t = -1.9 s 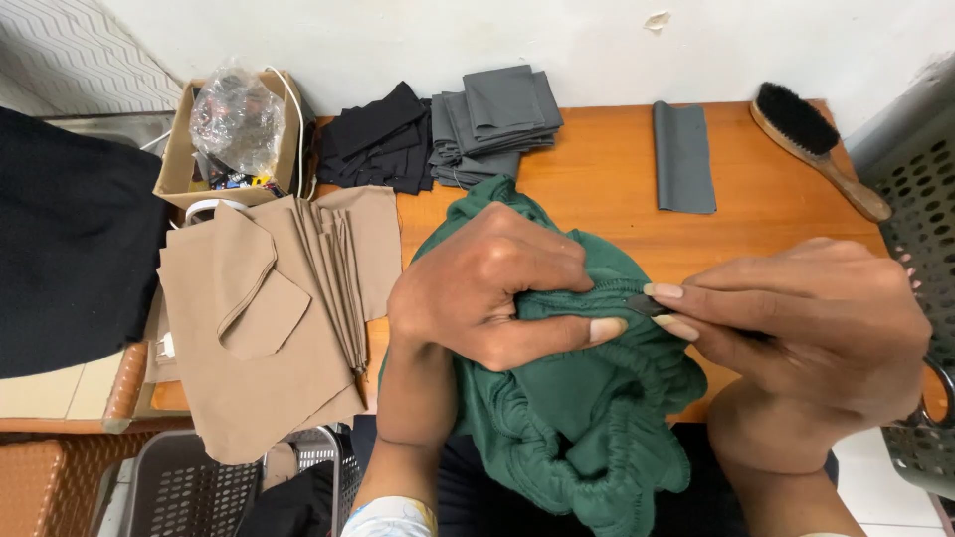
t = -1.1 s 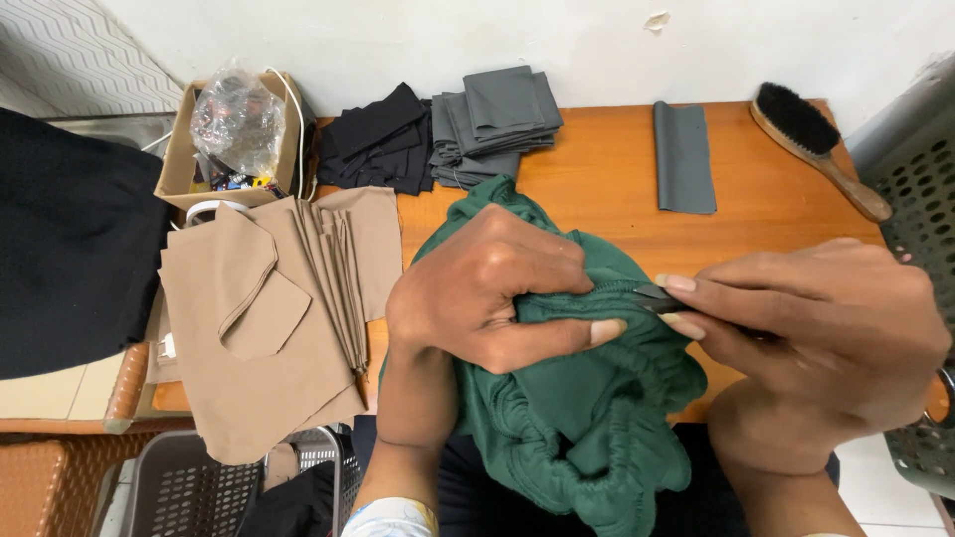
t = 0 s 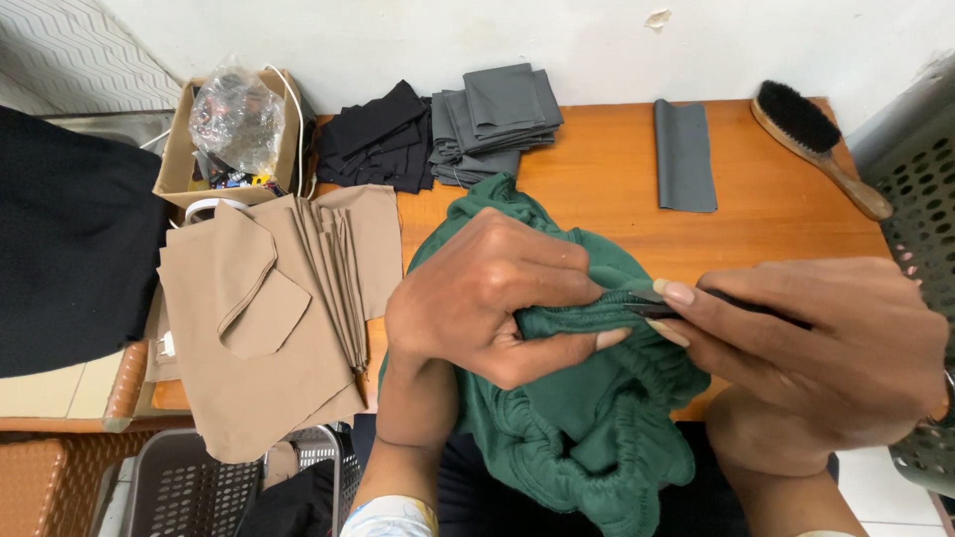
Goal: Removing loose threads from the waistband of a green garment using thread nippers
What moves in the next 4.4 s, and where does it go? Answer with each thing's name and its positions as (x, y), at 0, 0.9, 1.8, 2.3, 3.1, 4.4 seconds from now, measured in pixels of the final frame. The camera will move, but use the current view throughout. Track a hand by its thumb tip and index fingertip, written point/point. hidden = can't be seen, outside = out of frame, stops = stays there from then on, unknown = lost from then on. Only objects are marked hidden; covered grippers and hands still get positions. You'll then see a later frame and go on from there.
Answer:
black thread nippers: (713, 300) (710, 303) (683, 317) (714, 312) (703, 326) (644, 329)
left hand: (618, 322)/(540, 321) (621, 329)/(546, 325) (622, 338)/(544, 330) (620, 343)/(541, 336) (621, 348)/(573, 331) (614, 358)/(555, 344)
right hand: (744, 383)/(667, 337) (732, 365)/(687, 315) (701, 361)/(670, 301) (700, 375)/(666, 321) (712, 377)/(672, 309) (669, 351)/(643, 316)

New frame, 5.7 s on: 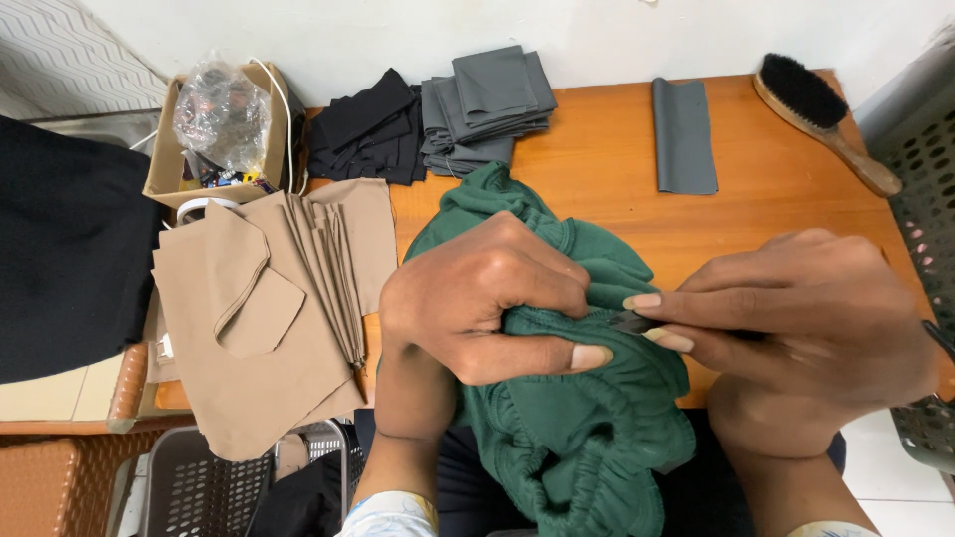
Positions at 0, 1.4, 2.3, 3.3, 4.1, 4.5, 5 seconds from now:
green garment with elastic waistband: (560, 395) (559, 392) (565, 396) (581, 381) stops
black thread nippers: (642, 325) (660, 307) (676, 334) (683, 300) (681, 299) (717, 291) (714, 294)
left hand: (601, 356)/(529, 336) (602, 354)/(541, 336) (601, 325)/(588, 313) (609, 312)/(605, 287) (613, 310)/(602, 290) (611, 318)/(600, 295) (601, 314)/(600, 295)
right hand: (670, 342)/(644, 311) (701, 335)/(656, 285) (726, 378)/(679, 320) (742, 360)/(676, 316) (754, 363)/(680, 325) (733, 351)/(671, 311) (734, 346)/(674, 299)

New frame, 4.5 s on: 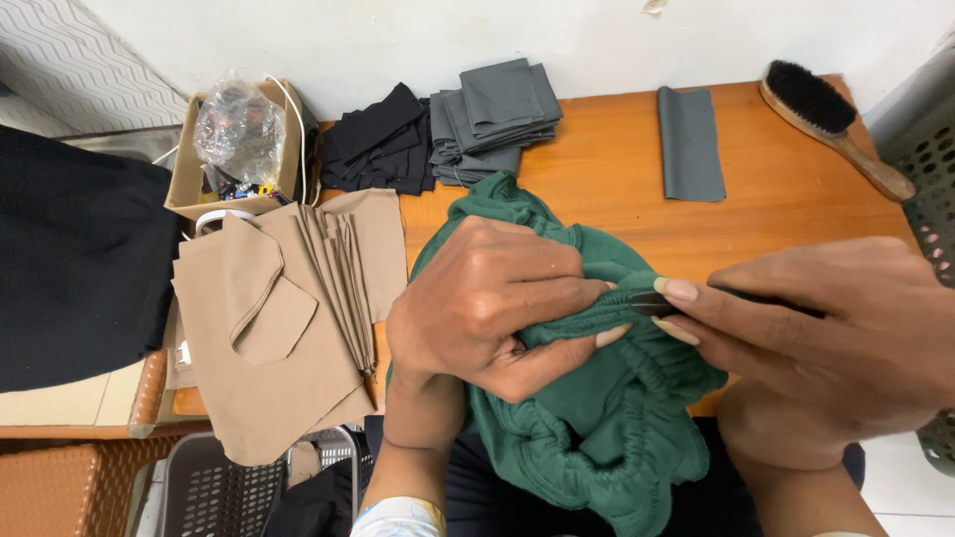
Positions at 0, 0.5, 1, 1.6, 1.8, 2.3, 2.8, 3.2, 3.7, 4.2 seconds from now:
black thread nippers: (719, 298) (716, 301) (711, 303) (724, 317) (723, 314) (709, 318) (715, 325) (685, 337) (663, 330) (688, 316)
left hand: (609, 325)/(598, 302) (598, 320)/(598, 303) (599, 327)/(600, 308) (605, 333)/(597, 314) (617, 336)/(572, 322) (617, 340)/(549, 332) (616, 334)/(553, 330) (608, 339)/(529, 340) (609, 338)/(523, 338) (611, 335)/(533, 334)
right hand: (737, 358)/(673, 318) (739, 353)/(676, 306) (720, 364)/(662, 315) (722, 364)/(680, 320) (735, 372)/(687, 321) (702, 339)/(655, 278) (669, 336)/(643, 285) (668, 352)/(629, 303) (653, 342)/(620, 308) (700, 335)/(652, 290)

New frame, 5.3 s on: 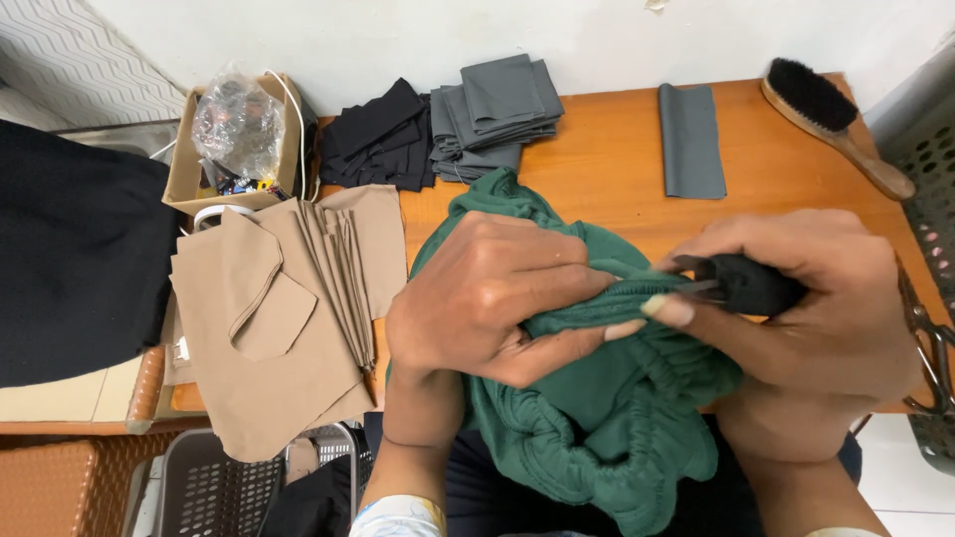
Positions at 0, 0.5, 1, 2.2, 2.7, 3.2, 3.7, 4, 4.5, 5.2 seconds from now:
green garment with elastic waistband: (582, 380) (582, 371) (617, 331) (580, 397) (577, 388) (573, 398) (569, 401) stops
black thread nippers: (734, 283) (797, 227) (853, 212) (806, 319) (840, 252) (762, 296) (762, 302) (758, 297) (770, 309) (770, 308)
left hand: (614, 322)/(607, 287) (654, 328)/(635, 237) (725, 362)/(693, 185) (629, 296)/(646, 281) (607, 293)/(622, 280) (612, 292)/(618, 262) (614, 296)/(623, 263) (619, 296)/(628, 263) (617, 297)/(629, 262) (625, 298)/(635, 264)
right hand: (657, 306)/(675, 284) (714, 225)/(730, 278) (778, 204)/(769, 250) (681, 270)/(702, 257) (806, 269)/(803, 177) (708, 270)/(723, 223) (703, 268)/(723, 227) (701, 262)/(720, 225) (712, 291)/(729, 236) (717, 290)/(733, 235)

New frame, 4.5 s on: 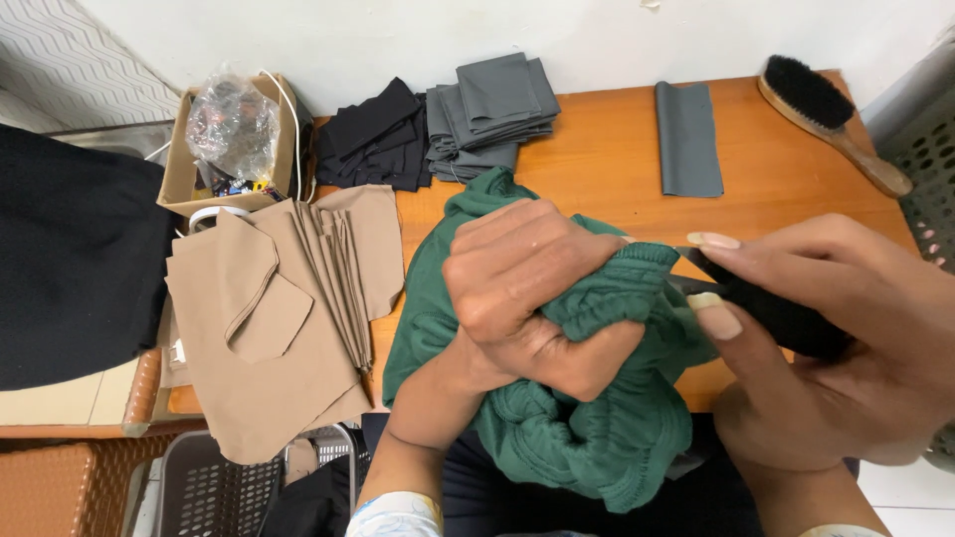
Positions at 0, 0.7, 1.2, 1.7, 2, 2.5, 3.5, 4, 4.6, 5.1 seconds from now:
black thread nippers: (764, 306) (764, 305) (765, 306) (758, 309) (761, 308) (750, 309) (766, 307) (771, 315) (771, 312) (797, 316)
left hand: (610, 295)/(622, 260) (618, 296)/(628, 261) (618, 297)/(628, 259) (621, 297)/(632, 261) (623, 298)/(633, 263) (624, 297)/(633, 261) (667, 299)/(644, 248) (672, 297)/(653, 245) (680, 315)/(669, 237) (667, 292)/(671, 235)
right hand: (706, 288)/(723, 232) (711, 286)/(727, 232) (708, 291)/(727, 234) (704, 300)/(722, 241) (708, 301)/(725, 239) (697, 297)/(716, 248) (713, 293)/(720, 240) (719, 308)/(728, 252) (713, 300)/(735, 244) (751, 312)/(780, 250)

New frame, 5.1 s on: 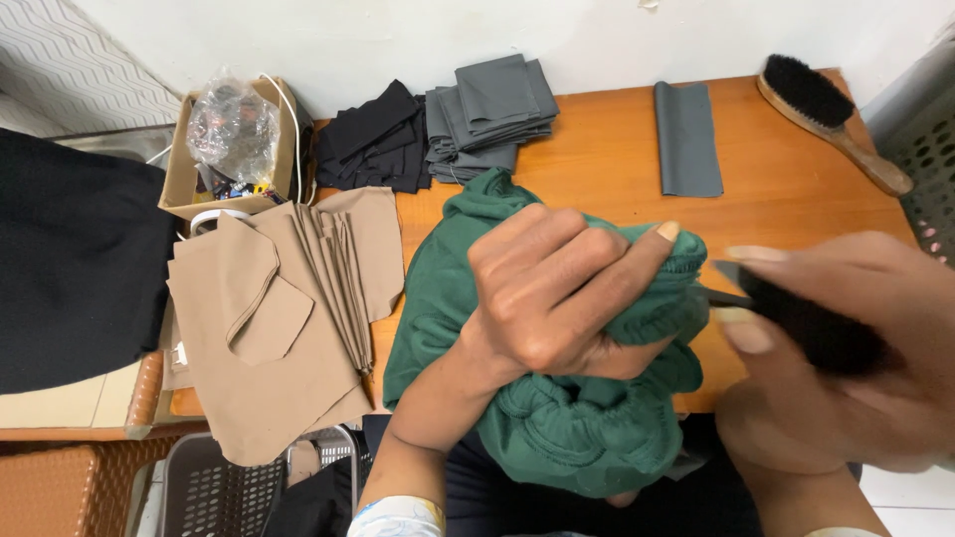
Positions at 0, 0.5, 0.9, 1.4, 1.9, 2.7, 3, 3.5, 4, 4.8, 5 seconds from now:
green garment with elastic waistband: (564, 388) (568, 384) (563, 383) (566, 378) (569, 374) (596, 354) (594, 364) (592, 355) (600, 383) (594, 371) (583, 365)
black thread nippers: (798, 318) (818, 324) (768, 311) (738, 298) (833, 259) (830, 197) (863, 169) (835, 157) (885, 205) (832, 172) (816, 182)
left hand: (667, 295)/(671, 237) (676, 281)/(662, 224) (676, 274)/(642, 218) (677, 267)/(641, 209) (670, 269)/(632, 197) (656, 269)/(663, 179) (686, 299)/(670, 206) (696, 300)/(642, 191) (723, 301)/(690, 200) (680, 285)/(657, 225) (650, 278)/(626, 233)
right hand: (752, 314)/(781, 251) (730, 341)/(745, 237) (701, 320)/(711, 241) (695, 296)/(693, 238) (783, 250)/(798, 182) (757, 209)/(734, 194) (779, 180)/(753, 186) (775, 157)/(764, 216) (805, 185)/(793, 247) (753, 163)/(719, 218) (743, 166)/(724, 216)

